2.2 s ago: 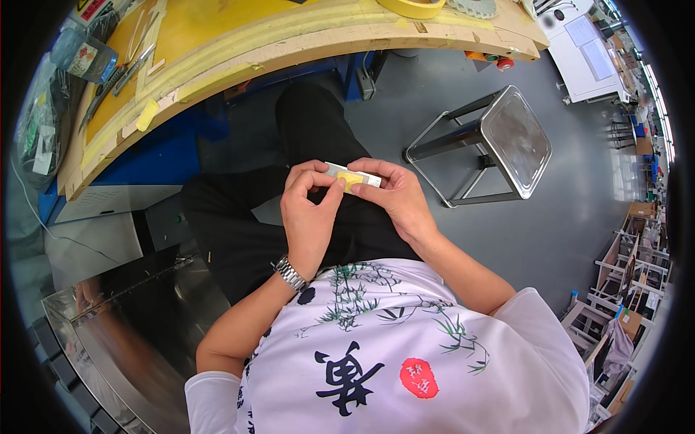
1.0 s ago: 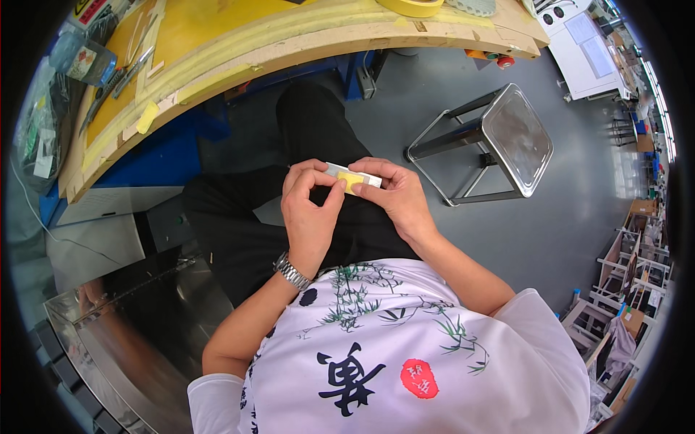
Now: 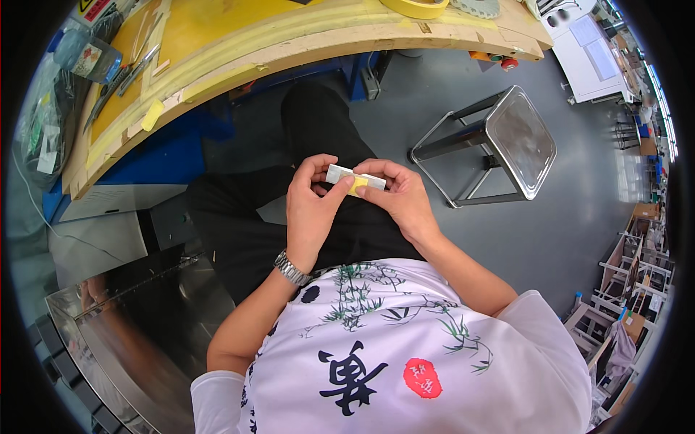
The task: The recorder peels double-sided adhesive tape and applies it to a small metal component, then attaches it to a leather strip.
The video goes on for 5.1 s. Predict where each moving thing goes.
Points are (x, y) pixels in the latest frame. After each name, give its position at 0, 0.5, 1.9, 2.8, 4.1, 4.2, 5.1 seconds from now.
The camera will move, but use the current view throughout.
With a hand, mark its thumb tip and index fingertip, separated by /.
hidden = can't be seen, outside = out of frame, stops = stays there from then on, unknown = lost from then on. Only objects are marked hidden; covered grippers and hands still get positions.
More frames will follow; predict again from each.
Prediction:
left hand: (346, 179)/(332, 161) (346, 178)/(339, 162) (352, 185)/(350, 167) (346, 183)/(347, 167) (349, 172)/(351, 158) (353, 170)/(355, 159) (363, 177)/(363, 168)
right hand: (358, 192)/(355, 172) (359, 194)/(355, 171) (365, 187)/(356, 172) (371, 182)/(354, 174) (375, 170)/(370, 157) (375, 169)/(370, 158) (376, 176)/(373, 165)

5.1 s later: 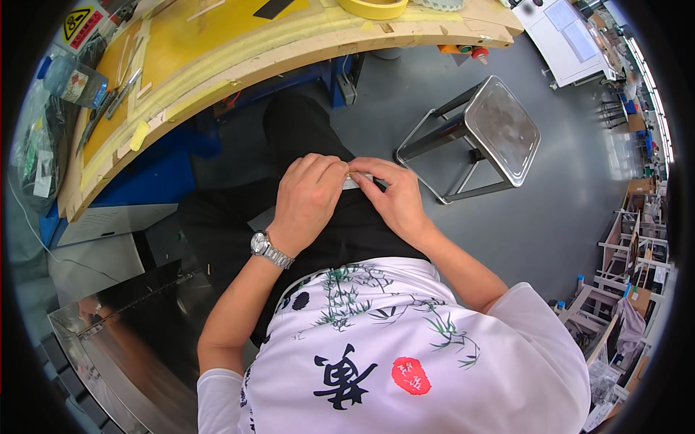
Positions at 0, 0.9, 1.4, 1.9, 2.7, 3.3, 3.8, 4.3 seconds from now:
small silver metal component with yellow tape: (351, 180) (346, 183) (342, 181) (342, 182) (337, 183) (341, 175) (324, 171) (291, 135)
left hand: (344, 179)/(343, 170) (335, 186)/(334, 176) (335, 183)/(334, 177) (334, 185)/(332, 180) (327, 195)/(324, 170) (327, 189)/(323, 148) (307, 189)/(285, 137) (260, 144)/(239, 118)
right hand: (357, 177)/(353, 166) (357, 182)/(354, 172) (359, 183)/(350, 171) (352, 185)/(348, 175) (355, 186)/(352, 173) (358, 171)/(356, 163) (341, 168)/(333, 159) (313, 140)/(304, 137)

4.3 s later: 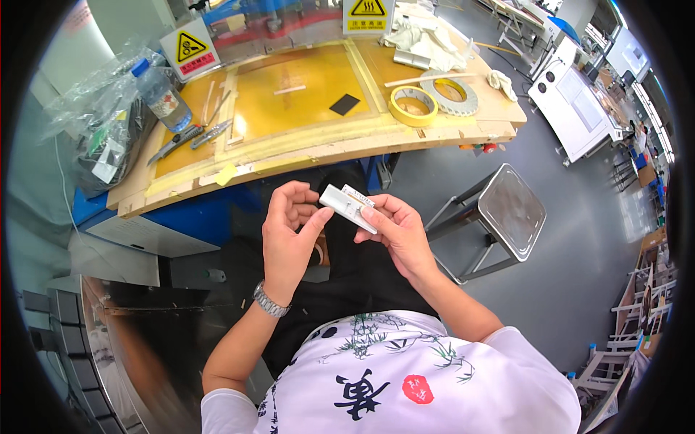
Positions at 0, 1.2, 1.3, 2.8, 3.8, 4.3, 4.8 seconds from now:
small silver metal component with yellow tape: (347, 206) (300, 111) (300, 110) (292, 113) stops
left hand: (325, 208)/(312, 186) (291, 113)/(285, 108) (291, 115)/(285, 109) (293, 182)/(315, 176) (339, 149)/(343, 158) (327, 119)/(330, 127) (324, 98)/(325, 105)
right hand: (364, 212)/(355, 209) (332, 118)/(311, 97) (323, 112)/(306, 90) (332, 107)/(312, 81) unknown

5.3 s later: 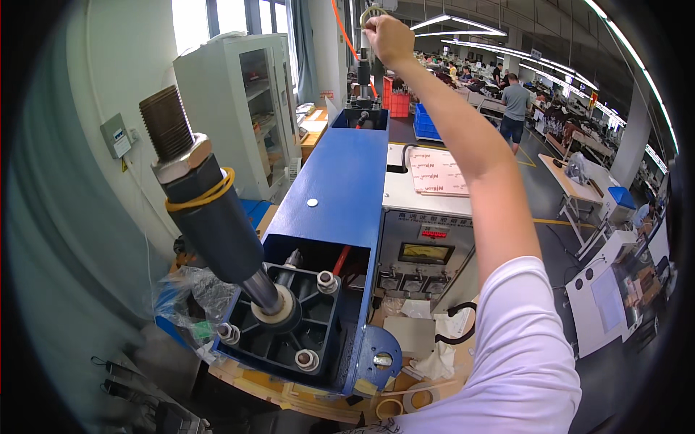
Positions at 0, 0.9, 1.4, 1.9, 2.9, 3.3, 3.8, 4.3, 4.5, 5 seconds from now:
thin roll of yellowish double-sided tape: (371, 16) (381, 418) outside outside outside outside outside outside outside (336, 433)
left hand: (360, 382)/(360, 382) (358, 404)/(356, 403) outside outside outside stops
right hand: (363, 33)/(367, 31) outside outside outside outside outside outside outside outside/(327, 430) (348, 431)/(343, 426)

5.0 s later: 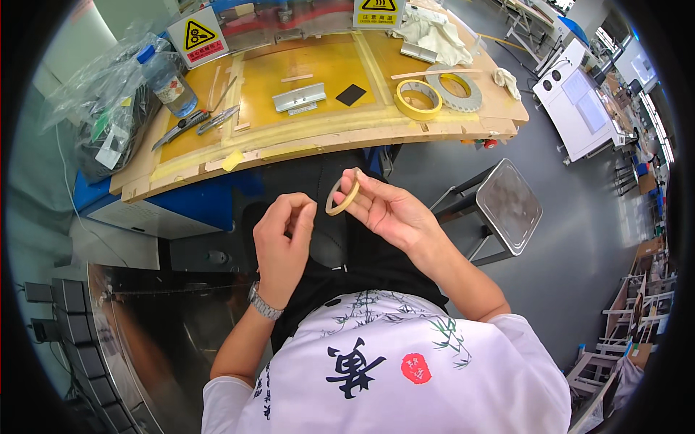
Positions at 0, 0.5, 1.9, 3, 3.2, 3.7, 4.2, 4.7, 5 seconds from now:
thin roll of yellowish double-sided tape: (343, 195) (348, 201) (342, 245) (347, 215) (351, 217) (349, 209) (351, 206) (346, 206) (341, 214)
left hand: (312, 207)/(311, 208) (334, 222)/(331, 213) (318, 231)/(328, 216) (326, 234)/(327, 224) (326, 240)/(324, 231) (324, 230)/(323, 223) (321, 226)/(320, 217) (318, 225)/(313, 222) (311, 227)/(314, 220)
right hand: (365, 174)/(351, 173) (358, 188)/(349, 188) (338, 221)/(322, 226) (344, 248)/(330, 228) (345, 250)/(331, 235) (343, 240)/(330, 225) (339, 236)/(330, 220) (338, 236)/(329, 223) (338, 242)/(327, 224)

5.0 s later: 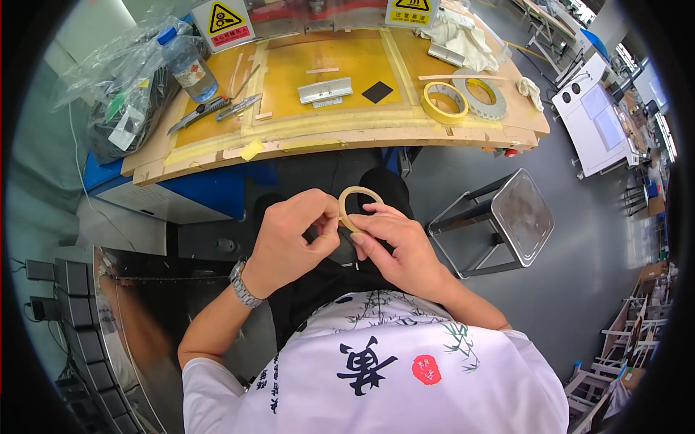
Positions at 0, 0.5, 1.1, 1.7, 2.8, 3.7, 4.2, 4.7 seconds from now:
thin roll of yellowish double-sided tape: (361, 212) (368, 208) (372, 196) (377, 204) (393, 162) (417, 138) (396, 106) (389, 121)
left hand: (329, 223)/(333, 216) (341, 228)/(341, 214) (336, 217)/(339, 198) (346, 222)/(344, 210) (342, 210)/(340, 202) (324, 172)/(332, 165) (302, 134)/(307, 122) (335, 121)/(336, 123)
right hand: (356, 240)/(346, 221) (360, 238)/(349, 220) (364, 226)/(357, 202) (359, 237)/(357, 213) (387, 172)/(354, 116) (381, 151)/(369, 124) (360, 120)/(353, 106) (349, 138)/(339, 115)

